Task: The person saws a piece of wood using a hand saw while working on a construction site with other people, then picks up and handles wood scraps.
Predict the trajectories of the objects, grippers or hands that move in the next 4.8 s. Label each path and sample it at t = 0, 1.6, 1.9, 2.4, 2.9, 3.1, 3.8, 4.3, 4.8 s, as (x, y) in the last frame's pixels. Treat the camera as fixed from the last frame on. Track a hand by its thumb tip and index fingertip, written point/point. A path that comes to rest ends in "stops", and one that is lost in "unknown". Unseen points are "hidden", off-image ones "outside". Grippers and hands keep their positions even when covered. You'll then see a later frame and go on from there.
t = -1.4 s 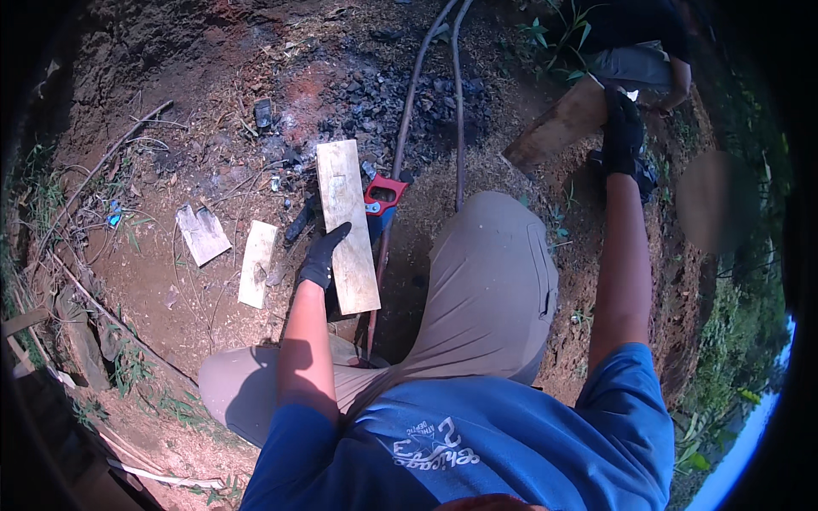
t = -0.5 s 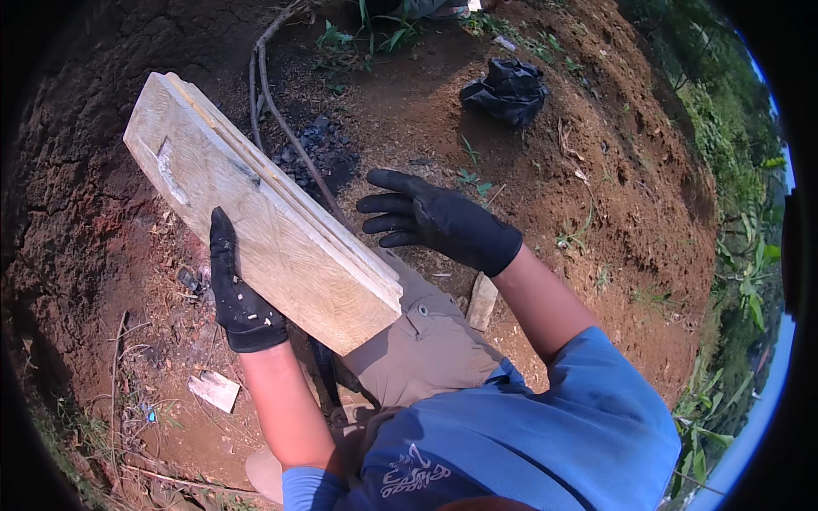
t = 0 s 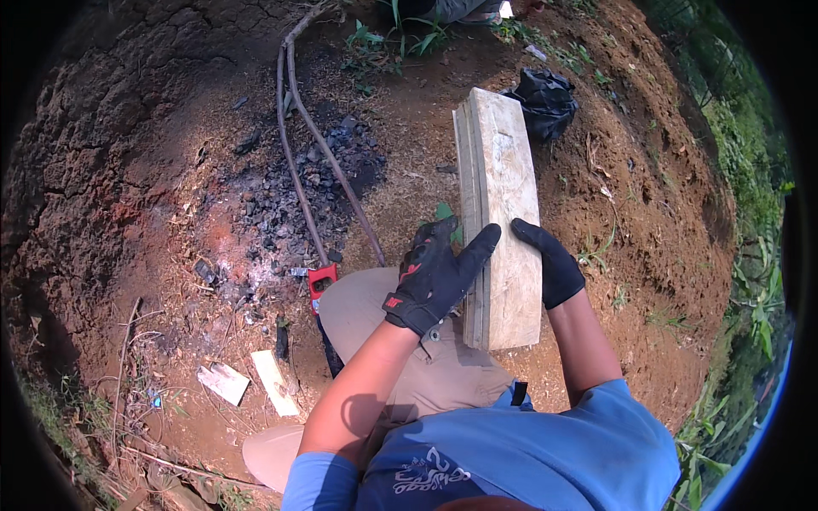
stack of short wooden boards: (498, 217) (395, 155) (410, 174) (405, 160) stops
short pale board with a knot: (275, 382) (275, 382) (275, 382) (275, 382) (279, 369) (280, 368) (214, 353) (218, 302) (259, 255)
short brown stained board: (494, 297) (494, 297) hidden hidden hidden hidden (283, 180) (225, 333) (255, 273)
left hand: (489, 238)/(458, 222) (273, 420)/(272, 411) (308, 405)/(294, 399) (219, 424)/(211, 426) (293, 395)/(269, 395) (301, 398)/(277, 397) (215, 381)/(214, 372) (225, 337)/(223, 330) (235, 465)/(227, 458)
right hand: (519, 224)/(494, 219) (392, 188)/(396, 150) (432, 165)/(438, 141) (517, 251)/(527, 243) (519, 262)/(528, 253) (521, 269)/(530, 261) (309, 182)/(315, 168) (232, 337)/(224, 303) (248, 280)/(254, 279)

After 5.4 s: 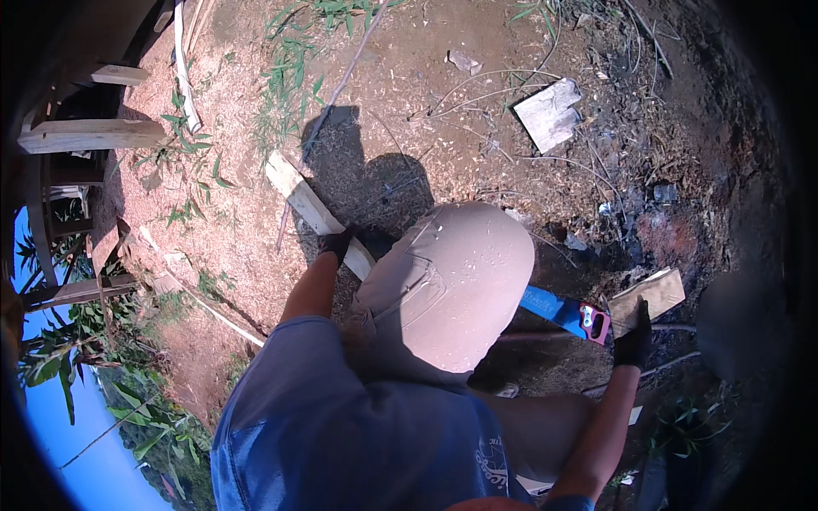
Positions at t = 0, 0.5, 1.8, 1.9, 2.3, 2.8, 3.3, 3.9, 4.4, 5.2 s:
short pale board with a knot: (645, 298) (629, 271) (616, 208) (614, 183) stops
short brown stained board: (647, 303) (632, 279) (618, 216) (616, 190) stops
pale tapered plank: (320, 217) (291, 171) (549, 194) stops
left hand: (344, 231)/(327, 238) (324, 205)/(293, 196) (540, 340)/(538, 313) (543, 332)/(538, 304) (555, 331)/(556, 300) (426, 256)/(417, 220) (254, 255)/(274, 222) outside/(535, 507) (326, 338)/(292, 298) (204, 424)/(214, 437)
right hand: (644, 299)/(636, 289) (632, 281)/(628, 275) (616, 235)/(600, 231) (580, 240)/(567, 236) (561, 271)/(568, 266) (599, 469)/(596, 468) outside outside outside (653, 481)/(655, 456)

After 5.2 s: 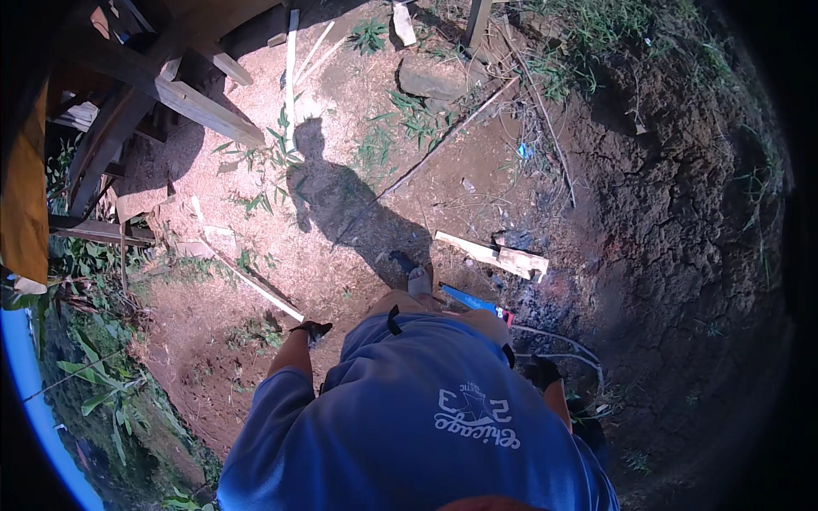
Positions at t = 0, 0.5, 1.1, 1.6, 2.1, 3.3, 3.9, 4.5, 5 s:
long wooden plank: (404, 22) (404, 22) (404, 22) (404, 22) (404, 22) (404, 22) (404, 22) (413, 15) (399, 4)
left hand: (333, 320)/(320, 334) (361, 240)/(357, 247) (335, 239)/(333, 248) (276, 164)/(280, 181) (267, 130)/(267, 143) (245, 34)/(247, 39) outside/(250, 9) (272, 1)/(266, 2) (279, 7)/(271, 12)
right hand: (523, 378)/(523, 368) (538, 307)/(534, 313) (433, 46)/(432, 47) (444, 110)/(456, 121) (398, 53)/(415, 72) outside outside (398, 34)/(422, 28) (388, 10)/(387, 15)

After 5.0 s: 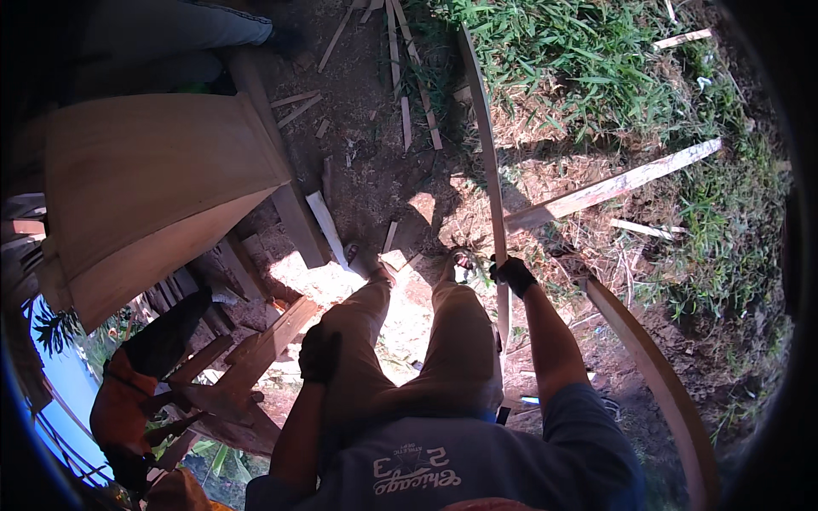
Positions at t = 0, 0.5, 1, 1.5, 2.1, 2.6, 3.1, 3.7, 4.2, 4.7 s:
long wooden plank: (492, 185) (546, 206) (394, 55) (175, 224) (87, 264) (155, 230) (206, 248) (230, 273) (248, 269) (218, 256)
left hand: (338, 338)/(322, 329) (364, 319)/(351, 296) (145, 233)/(212, 116) (115, 369)/(116, 368) (95, 385)/(95, 371) (84, 360)/(86, 344) (86, 380)/(112, 351) (122, 384)/(148, 345) (192, 374)/(147, 356) (177, 380)/(148, 360)
right hand: (498, 271)/(492, 262) (545, 335)/(549, 335) (559, 373)/(582, 348) (449, 270)/(423, 235) (253, 312)/(233, 283) unknown

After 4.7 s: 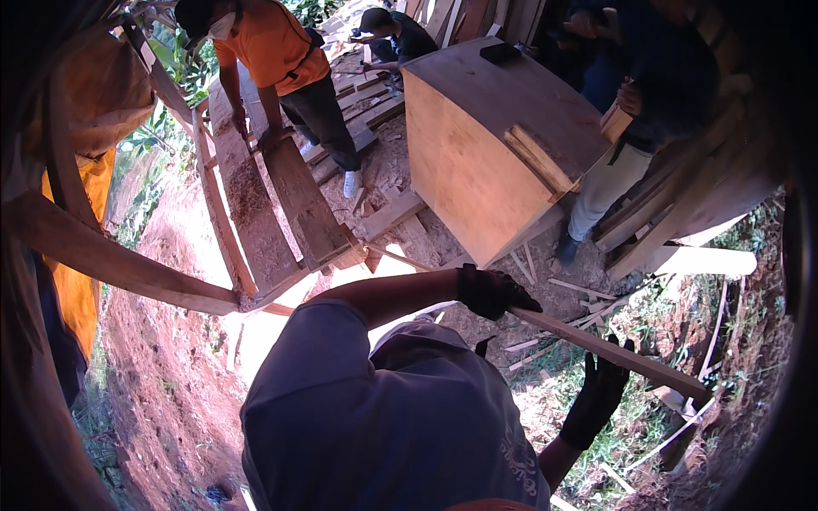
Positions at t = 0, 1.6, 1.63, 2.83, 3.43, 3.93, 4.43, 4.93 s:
long wooden plank: (530, 317) (581, 373) (581, 373) (572, 390) (549, 425) (541, 430) (519, 433) (533, 422)
left hand: (501, 312)/(532, 309) (514, 312)/(512, 307) (513, 312)/(513, 307) (548, 327)/(534, 312) (527, 356)/(532, 361) (523, 365)/(531, 366) (517, 373)/(519, 363) (490, 338)/(475, 327)
right hand: (619, 369)/(622, 343) (668, 424)/(671, 415) (669, 426)/(672, 418) (615, 423)/(615, 408) (610, 456)/(611, 432) (573, 463)/(593, 469) (555, 483)/(585, 502) (581, 484)/(576, 463)

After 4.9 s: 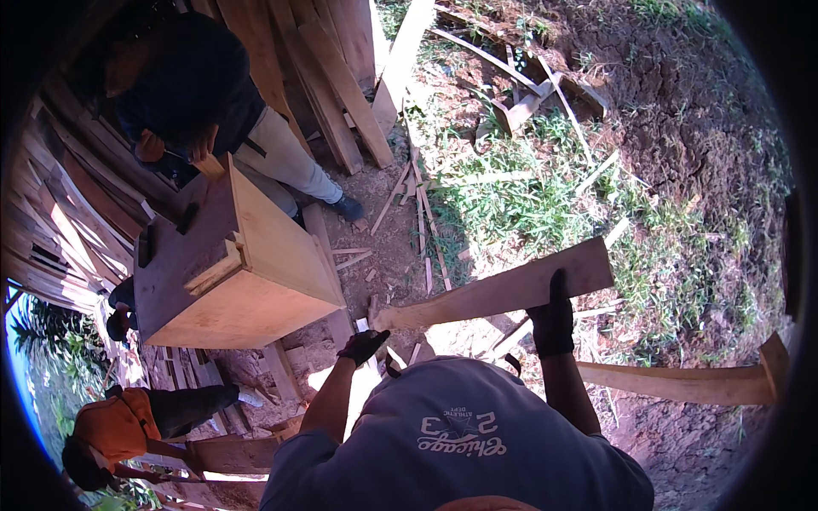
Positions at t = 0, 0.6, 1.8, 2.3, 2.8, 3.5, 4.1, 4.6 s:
long wooden plank: (498, 293) (493, 274) (471, 285) stops
left hand: (389, 334)/(380, 340) (349, 411)/(342, 422) (301, 461)/(288, 471) (291, 442)/(283, 458) (295, 443)/(291, 457) (255, 437)/(252, 450) (234, 420)/(239, 431) (177, 390)/(180, 397)
right hand: (564, 274)/(541, 271) (566, 238)/(561, 241) (522, 294)/(525, 301) (507, 306)/(507, 301) (436, 296)/(441, 296) (331, 283)/(331, 275) (336, 291)/(343, 285) (316, 275)/(318, 278)

